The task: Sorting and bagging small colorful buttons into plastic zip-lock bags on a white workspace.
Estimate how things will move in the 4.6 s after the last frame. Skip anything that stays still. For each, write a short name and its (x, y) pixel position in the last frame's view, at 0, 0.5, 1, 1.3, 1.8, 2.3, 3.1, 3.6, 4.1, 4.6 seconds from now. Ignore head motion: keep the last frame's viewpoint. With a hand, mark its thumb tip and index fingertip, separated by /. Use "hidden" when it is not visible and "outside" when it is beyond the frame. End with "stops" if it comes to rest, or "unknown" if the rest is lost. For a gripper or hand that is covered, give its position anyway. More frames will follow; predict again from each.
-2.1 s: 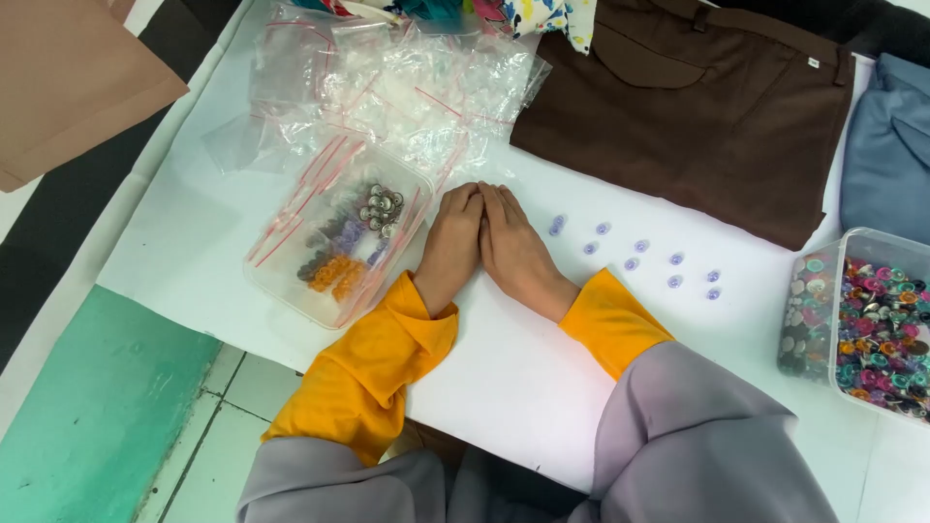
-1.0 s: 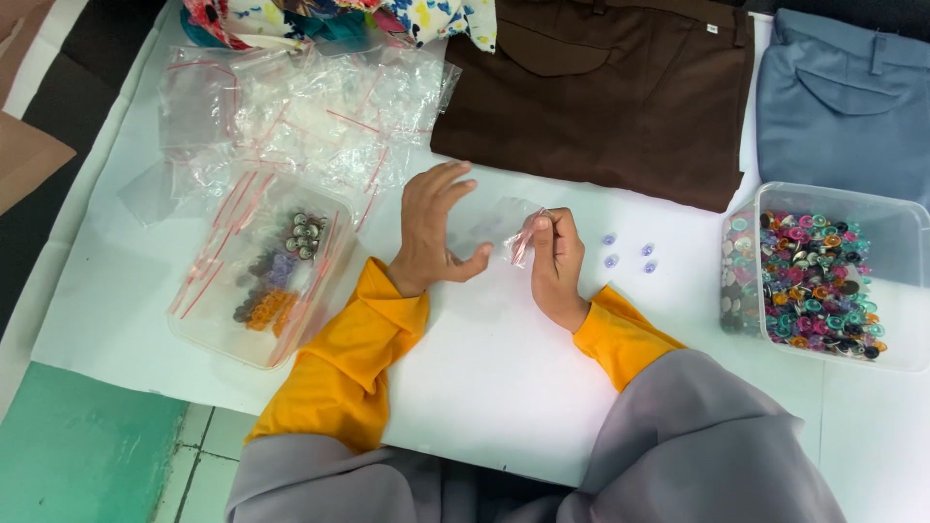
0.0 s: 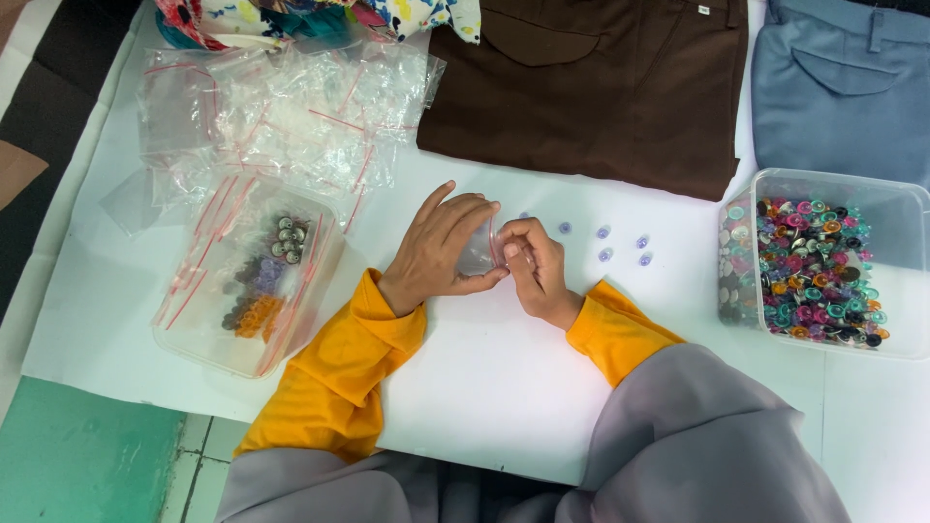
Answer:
small clear zip-lock bag: (482, 247) (484, 246) (483, 239) (430, 189) (436, 208) (441, 213) (476, 262) (450, 224) (466, 229) (484, 263)
small purple button: (477, 226) (477, 226) (477, 226) (477, 226) hidden hidden (491, 240) (454, 240) hidden hidden
small purple button: (525, 215) (525, 215) (525, 215) (525, 215) (525, 215) (525, 215) hidden hidden (525, 210) (502, 243)
left hand: (508, 266)/(501, 205) (508, 266)/(497, 207) (507, 254)/(498, 206) (446, 191)/(425, 144) (414, 173)/(455, 156) (414, 173)/(465, 165) (474, 232)/(521, 237) (416, 180)/(478, 181) (449, 199)/(492, 184) (479, 236)/(522, 240)
right hand: (508, 241)/(497, 245) (513, 230)/(505, 246) (527, 223)/(516, 234) (487, 234)/(470, 211) (485, 253)/(473, 246) (484, 261)/(473, 254) (501, 237)/(486, 228) (509, 244)/(501, 223) (520, 218)/(514, 198) (518, 235)/(501, 229)

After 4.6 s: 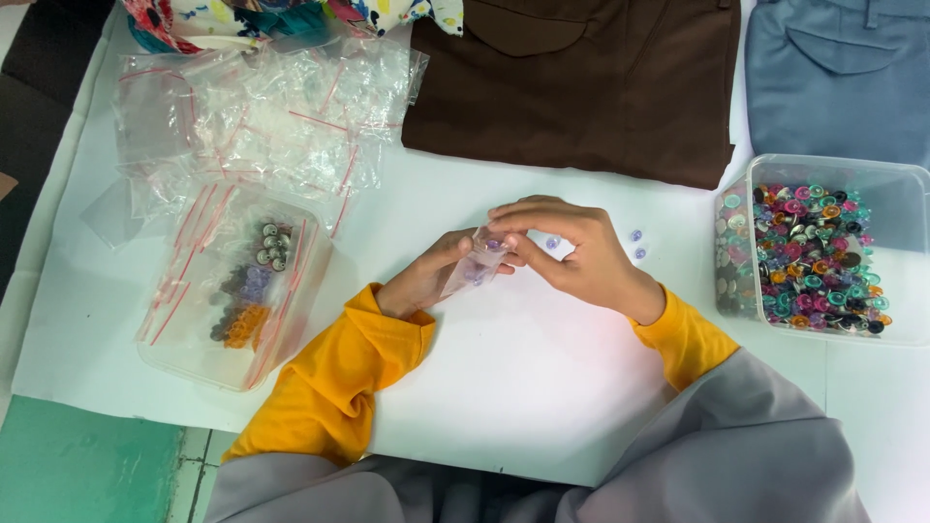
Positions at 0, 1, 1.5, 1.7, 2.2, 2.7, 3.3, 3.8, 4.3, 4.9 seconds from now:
small clear zip-lock bag: (477, 261) (551, 242) (523, 194) (527, 197) (556, 236) (537, 202) (555, 236) (552, 221) (549, 183) (566, 174)
small purple button: (552, 241) (581, 222) hidden hidden hidden hidden hidden hidden hidden hidden
left hand: (470, 235)/(515, 236) (555, 212)/(596, 225) (493, 154)/(557, 161) (500, 156)/(563, 164) (559, 216)/(589, 210) (515, 161)/(572, 169) (563, 212)/(599, 213) (527, 171)/(591, 194) (509, 159)/(569, 157) (570, 198)/(568, 171)
right hand: (508, 234)/(490, 228) (601, 224)/(590, 202) (593, 252)/(594, 228) (589, 253)/(581, 253) (601, 211)/(586, 197) (632, 254)/(630, 235) (599, 209)/(598, 200) (620, 177)/(615, 156) (560, 200)/(555, 201) (570, 205)/(571, 190)

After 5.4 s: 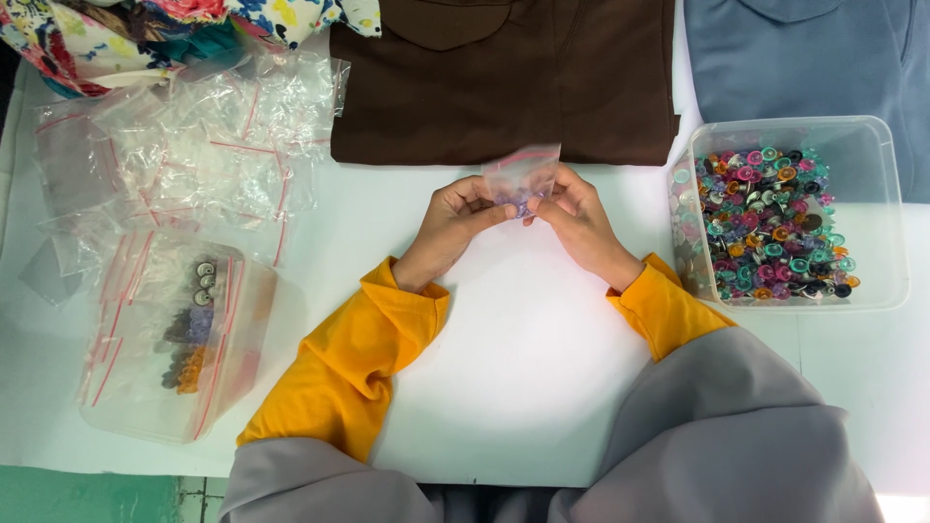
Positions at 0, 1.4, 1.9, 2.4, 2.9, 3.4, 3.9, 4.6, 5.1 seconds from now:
small clear zip-lock bag: (520, 180) (530, 162) (540, 170) (540, 171) (529, 164) (536, 184) (526, 186) (515, 179) (507, 180)
left hand: (522, 211)/(515, 191) (509, 201)/(511, 183) (514, 209)/(510, 180) (514, 206)/(512, 183) (507, 210)/(512, 180) (506, 198)/(511, 191) (498, 191)/(502, 188) (519, 216)/(517, 186) (516, 217)/(512, 191)

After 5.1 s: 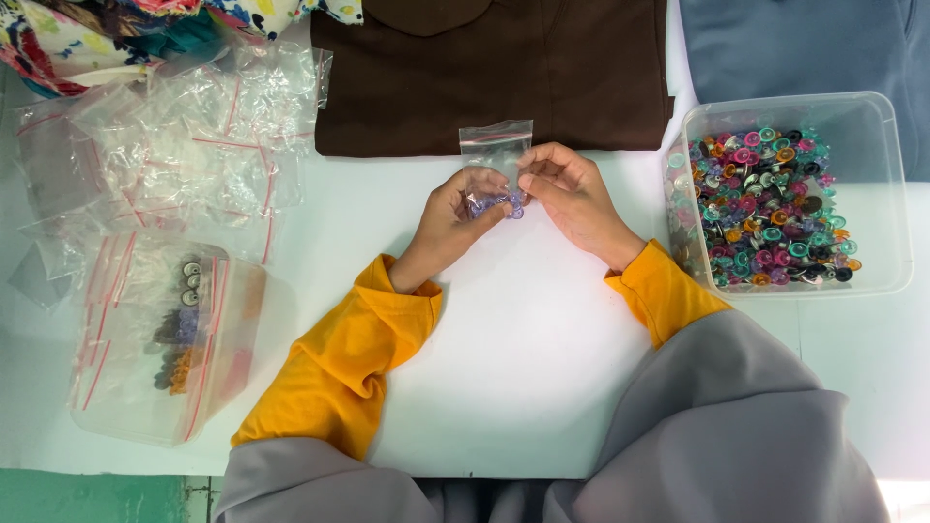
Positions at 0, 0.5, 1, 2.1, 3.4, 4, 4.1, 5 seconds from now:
small clear zip-lock bag: (496, 170) (491, 164) (485, 162) (494, 174) (515, 183) (510, 159) (513, 154) (498, 207)
left hand: (505, 207)/(501, 180) (514, 206)/(507, 176) (499, 189)/(502, 170) (505, 201)/(502, 181) (506, 199)/(497, 192) (497, 188)/(493, 170) (494, 184)/(493, 166) (487, 195)/(495, 177)
right hand: (522, 180)/(520, 162) (517, 185)/(516, 165) (505, 209)/(504, 175) (514, 187)/(515, 175) (507, 198)/(512, 180) (514, 185)/(513, 169) (519, 182)/(517, 164) (511, 210)/(506, 193)

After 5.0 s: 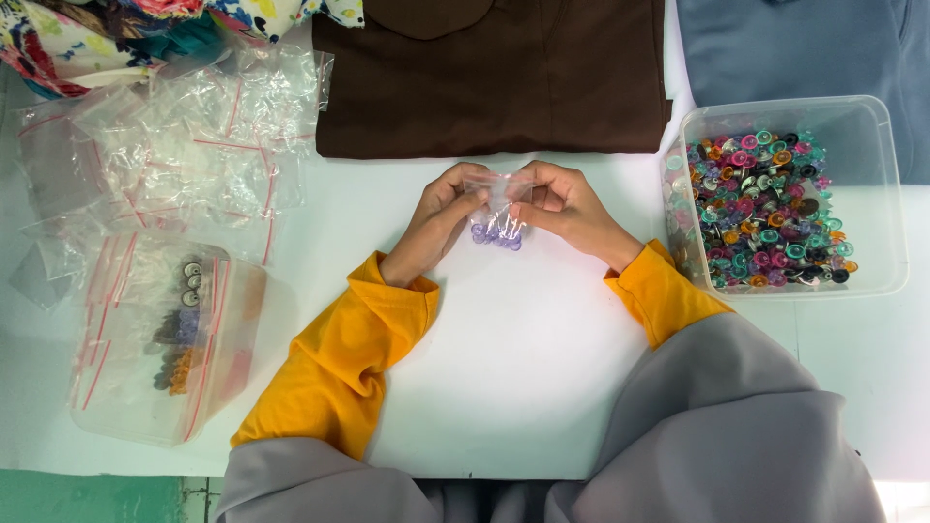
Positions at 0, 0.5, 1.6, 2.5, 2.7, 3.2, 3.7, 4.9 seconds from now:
left hand: (488, 197)/(496, 179) (477, 176)/(479, 170) (470, 177)/(463, 182) (477, 173)/(468, 177) (476, 175)/(466, 180) (482, 179)/(475, 180) (479, 177)/(476, 182) (503, 192)/(505, 191)
right hand: (511, 212)/(507, 195) (528, 175)/(527, 173) (527, 176)/(529, 174) (526, 172)/(524, 175) (525, 173)/(522, 177) (524, 177)/(528, 183) (527, 178)/(541, 187) (513, 196)/(519, 188)

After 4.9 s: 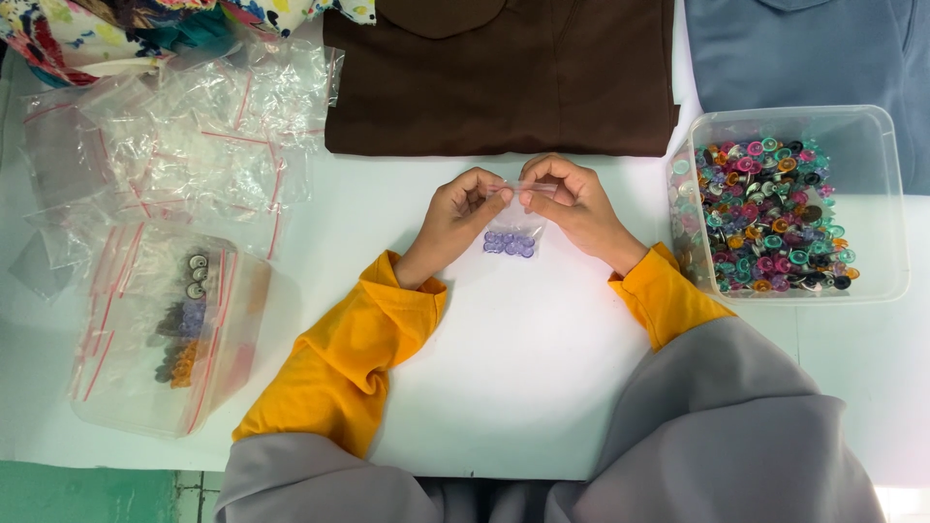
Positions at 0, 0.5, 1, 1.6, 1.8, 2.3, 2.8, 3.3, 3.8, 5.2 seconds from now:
small clear zip-lock bag: (514, 218) (503, 217) (469, 239) (212, 311) (87, 345) (142, 330) (158, 331) (130, 365) (133, 377) (123, 388)
left hand: (509, 193)/(510, 191) (495, 184)/(493, 187) (462, 236)/(456, 217) (205, 322)/(186, 312) (104, 336)/(75, 324) (140, 338)/(126, 327) (131, 353)/(132, 346) (111, 390)/(114, 385) (103, 403)/(106, 397) (276, 355)/(250, 336)
right hand: (519, 198)/(524, 190) (507, 213)/(508, 201) (491, 246)/(487, 218) (229, 274)/(209, 273) (114, 278)/(88, 285) (139, 292)/(124, 298) (182, 295)/(163, 298) (156, 329)/(144, 334) (167, 350)/(150, 344) (234, 290)/(236, 288)

